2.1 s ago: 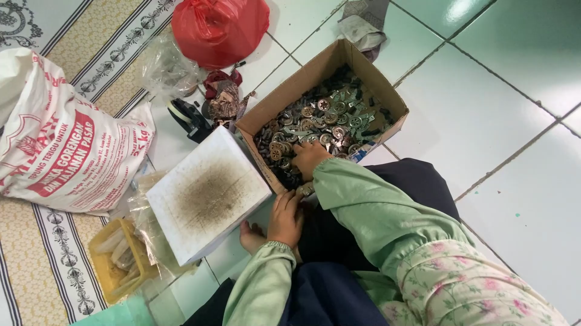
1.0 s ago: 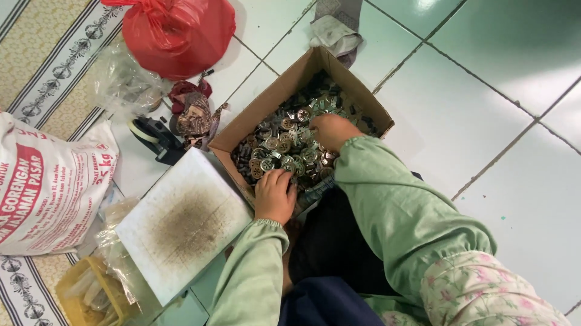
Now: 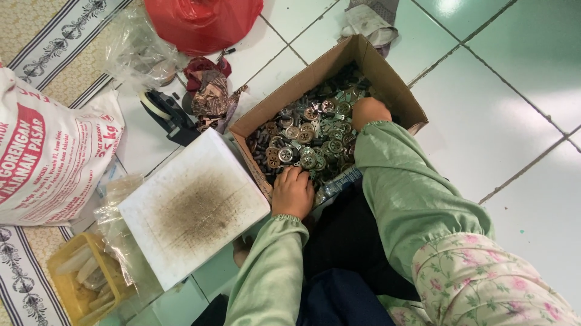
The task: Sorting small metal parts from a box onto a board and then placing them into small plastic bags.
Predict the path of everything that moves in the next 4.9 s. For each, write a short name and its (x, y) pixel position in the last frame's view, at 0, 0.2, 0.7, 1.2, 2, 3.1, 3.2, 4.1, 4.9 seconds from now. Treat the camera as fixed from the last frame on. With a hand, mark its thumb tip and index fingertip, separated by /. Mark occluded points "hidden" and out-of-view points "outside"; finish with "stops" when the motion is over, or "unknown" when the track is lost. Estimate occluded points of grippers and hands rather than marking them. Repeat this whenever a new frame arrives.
small flat metal plate: hidden hidden hidden (251, 198) (247, 208) (229, 202) stops
left hand: (310, 181)/(307, 175) (311, 181)/(307, 176) (308, 183)/(306, 177) (242, 223)/(239, 213) (246, 225)/(238, 211) (330, 194)/(321, 180) (331, 194)/(322, 182) (329, 198)/(319, 195) (327, 198)/(316, 194)
right hand: (362, 114)/(364, 118) (362, 113)/(363, 118) (353, 123)/(354, 125) (256, 202)/(251, 196) (256, 215)/(257, 209) (379, 123)/(374, 123) (370, 124)/(364, 125) (350, 145)/(345, 138) (349, 152)/(343, 151)

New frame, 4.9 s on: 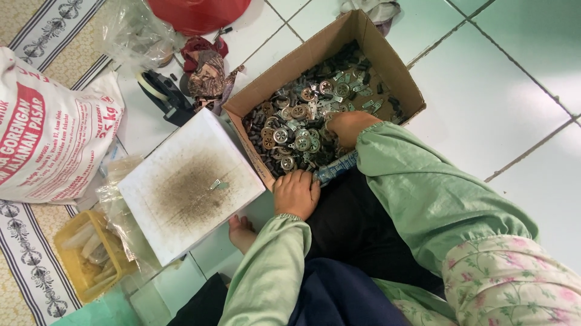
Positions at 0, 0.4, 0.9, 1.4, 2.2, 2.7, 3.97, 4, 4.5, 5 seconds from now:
small flat metal plate: hidden (331, 126) (289, 150) (278, 151) (291, 166) (291, 169) (286, 196) (284, 197) (221, 190) (222, 183)
left hand: (319, 182)/(309, 178) (312, 179)/(306, 169) (288, 162)/(289, 157) (279, 160)/(281, 157) (291, 169)/(291, 165) (294, 174)/(292, 172) (290, 200)/(286, 200) (288, 200)/(284, 201) (217, 197)/(216, 200) (213, 197)/(214, 195)
right hand: (344, 135)/(338, 135) (338, 138)/(337, 138) (298, 158)/(291, 153) (296, 152)/(292, 139) (330, 126)/(329, 130) (327, 125)/(332, 127) (321, 138)/(314, 133) (316, 141)/(309, 134) (234, 179)/(226, 174) (233, 182)/(227, 182)

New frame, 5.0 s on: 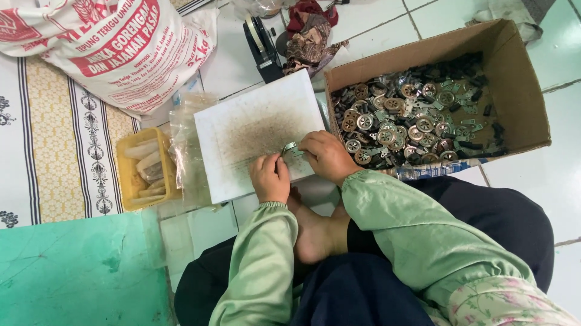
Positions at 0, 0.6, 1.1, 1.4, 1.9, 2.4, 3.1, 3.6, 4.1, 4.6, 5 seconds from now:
small flat metal plate: (287, 149) (289, 148) (288, 147) (288, 148) (299, 152) stops
left hand: (280, 158)/(281, 157) (288, 161)/(284, 158) (286, 161)/(284, 157) (288, 161)/(284, 158) (342, 182)/(336, 172) (391, 162)/(392, 151) (385, 163)/(379, 153) (389, 154)/(386, 146) (393, 164)/(382, 139) (391, 163)/(383, 140) (389, 155)/(383, 137)
right hand: (306, 150)/(301, 149) (307, 148)/(304, 148) (311, 149)/(309, 154) (310, 153)/(310, 156) (353, 172)/(336, 162) (471, 145)/(461, 144) (437, 145)/(427, 145) (451, 124)/(443, 119) (386, 123)/(388, 116) (392, 119)/(393, 118) (398, 115)/(397, 117)

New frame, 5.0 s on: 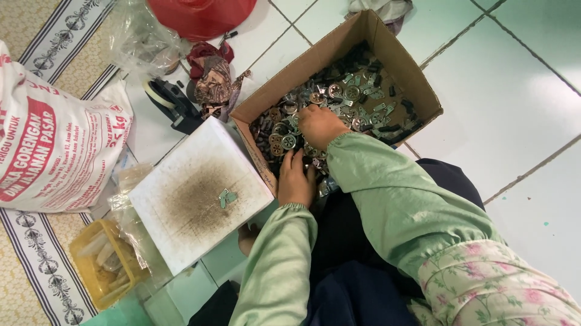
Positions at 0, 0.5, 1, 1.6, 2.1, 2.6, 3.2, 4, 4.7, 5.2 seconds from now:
small flat metal plate: hidden (297, 159) (300, 164) (304, 165) (295, 178) (289, 241) (294, 223) (261, 187) (265, 192) (265, 192)
left hand: (310, 166)/(301, 151) (298, 162)/(294, 160) (298, 164)/(297, 165) (304, 168)/(300, 167) (291, 192)/(288, 191) (279, 265)/(277, 262) (273, 249)/(272, 245) (226, 207)/(226, 210) (236, 209)/(237, 203) (236, 209)/(238, 200)
right hand: (307, 126)/(308, 127) (302, 157)/(302, 159) (363, 105)/(360, 107) (373, 95)/(376, 101) (303, 174)/(300, 169) (283, 278)/(274, 273) (284, 247)/(279, 243) (240, 196)/(238, 194) (243, 194)/(235, 188) (242, 194)/(234, 186)

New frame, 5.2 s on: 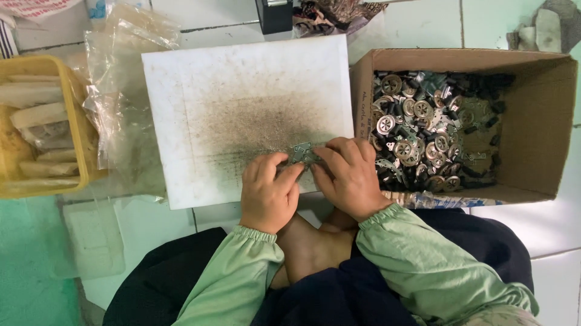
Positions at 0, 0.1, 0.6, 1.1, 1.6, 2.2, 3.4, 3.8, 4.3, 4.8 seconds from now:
small flat metal plate: (305, 157) (306, 157) (299, 164) (287, 169) stops
small flat metal plate: hidden hidden hidden hidden hidden hidden hidden (388, 159) (373, 157) (374, 158)
left hand: (291, 174)/(303, 166) (292, 177)/(303, 168) (319, 213)/(326, 204) (414, 198)/(418, 183) (399, 194)/(394, 166) (396, 188)/(389, 162) (395, 189)/(387, 161) (384, 172)/(382, 157) (378, 172)/(371, 168) (378, 175)/(372, 170)
right hand: (315, 162)/(315, 148) (316, 162)/(318, 147) (334, 188)/(339, 177) (479, 164)/(471, 152) (417, 151)/(421, 128) (422, 145)/(422, 136) (407, 136)/(406, 131) (397, 167)/(390, 162) (422, 157)/(415, 144) (404, 148)/(408, 139)

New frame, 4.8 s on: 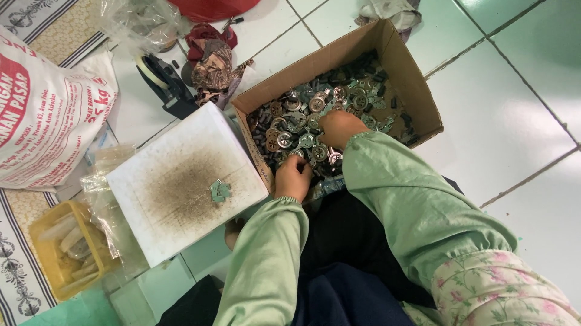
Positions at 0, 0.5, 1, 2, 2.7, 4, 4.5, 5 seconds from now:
small flat metal plate: (299, 156) (303, 169) (300, 200) (298, 187) (238, 261) (213, 198) (208, 193) (211, 198)
left hand: (308, 167)/(305, 165) (308, 170)/(308, 167) (304, 199)/(302, 197) (301, 188)/(299, 186) (244, 253)/(240, 255) (210, 203)/(210, 202) (208, 202)/(206, 194) (211, 210)/(203, 198)
right hand: (320, 137)/(324, 128) (351, 133)/(360, 135) (320, 137)/(320, 139) (320, 136)/(317, 132) (273, 227)/(267, 221) (215, 189)/(211, 190) (213, 191)/(208, 189) (214, 192)/(210, 183)

